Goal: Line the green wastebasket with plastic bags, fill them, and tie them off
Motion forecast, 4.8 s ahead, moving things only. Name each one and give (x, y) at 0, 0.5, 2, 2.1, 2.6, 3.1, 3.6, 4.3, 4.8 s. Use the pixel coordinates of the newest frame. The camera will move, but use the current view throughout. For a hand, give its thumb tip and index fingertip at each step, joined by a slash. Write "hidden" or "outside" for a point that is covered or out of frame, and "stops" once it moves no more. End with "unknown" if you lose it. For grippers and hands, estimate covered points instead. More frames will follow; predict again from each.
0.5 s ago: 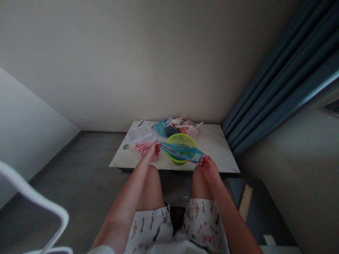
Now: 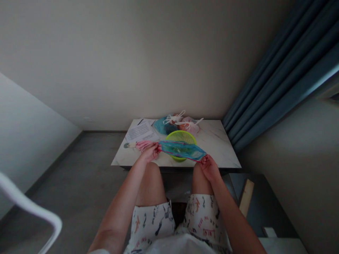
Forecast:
left hand: (159, 145)/(158, 144) (159, 146)/(158, 143) (182, 144)/(186, 132) (183, 147)/(188, 133) (185, 148)/(186, 144) (183, 135)/(182, 140) (179, 131)/(182, 135) (181, 142)/(185, 136) (179, 142)/(185, 134)

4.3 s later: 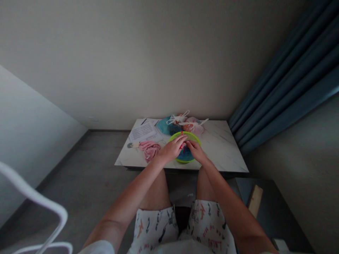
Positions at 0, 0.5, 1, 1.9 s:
left hand: (185, 145)/(190, 138) (183, 145)/(189, 137) (166, 145)/(166, 148) (186, 144)/(187, 144)
right hand: (185, 141)/(183, 145) (189, 140)/(189, 142) (198, 139)/(203, 145) (186, 147)/(186, 141)

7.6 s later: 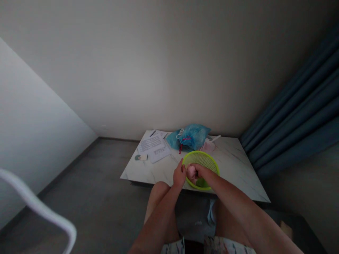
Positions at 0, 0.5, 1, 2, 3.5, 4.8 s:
pink cloth: hidden hidden (197, 168) (156, 155) (150, 166) (150, 166)
white plastic bag with orange print: (209, 145) (209, 145) (209, 145) (209, 145) hidden (211, 194)
green mesh wastebasket: (201, 171) (199, 168) (200, 167) (202, 162) stops
left hand: (183, 166)/(182, 159) (183, 165)/(181, 159) (183, 164)/(182, 158) (159, 161)/(153, 153) (171, 171)/(172, 170) (185, 171)/(184, 173)

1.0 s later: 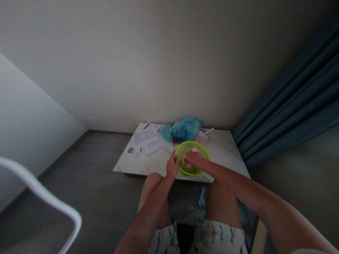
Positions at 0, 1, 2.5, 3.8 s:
pink cloth: (190, 159) (149, 147) (144, 159) (144, 159)
white plastic bag with orange print: (203, 138) (203, 138) hidden (201, 183)
left hand: (176, 156)/(175, 150) (152, 153)/(146, 146) (164, 162)/(165, 162) (177, 163)/(175, 165)
right hand: (187, 162)/(186, 161) (184, 157)/(184, 148) unknown

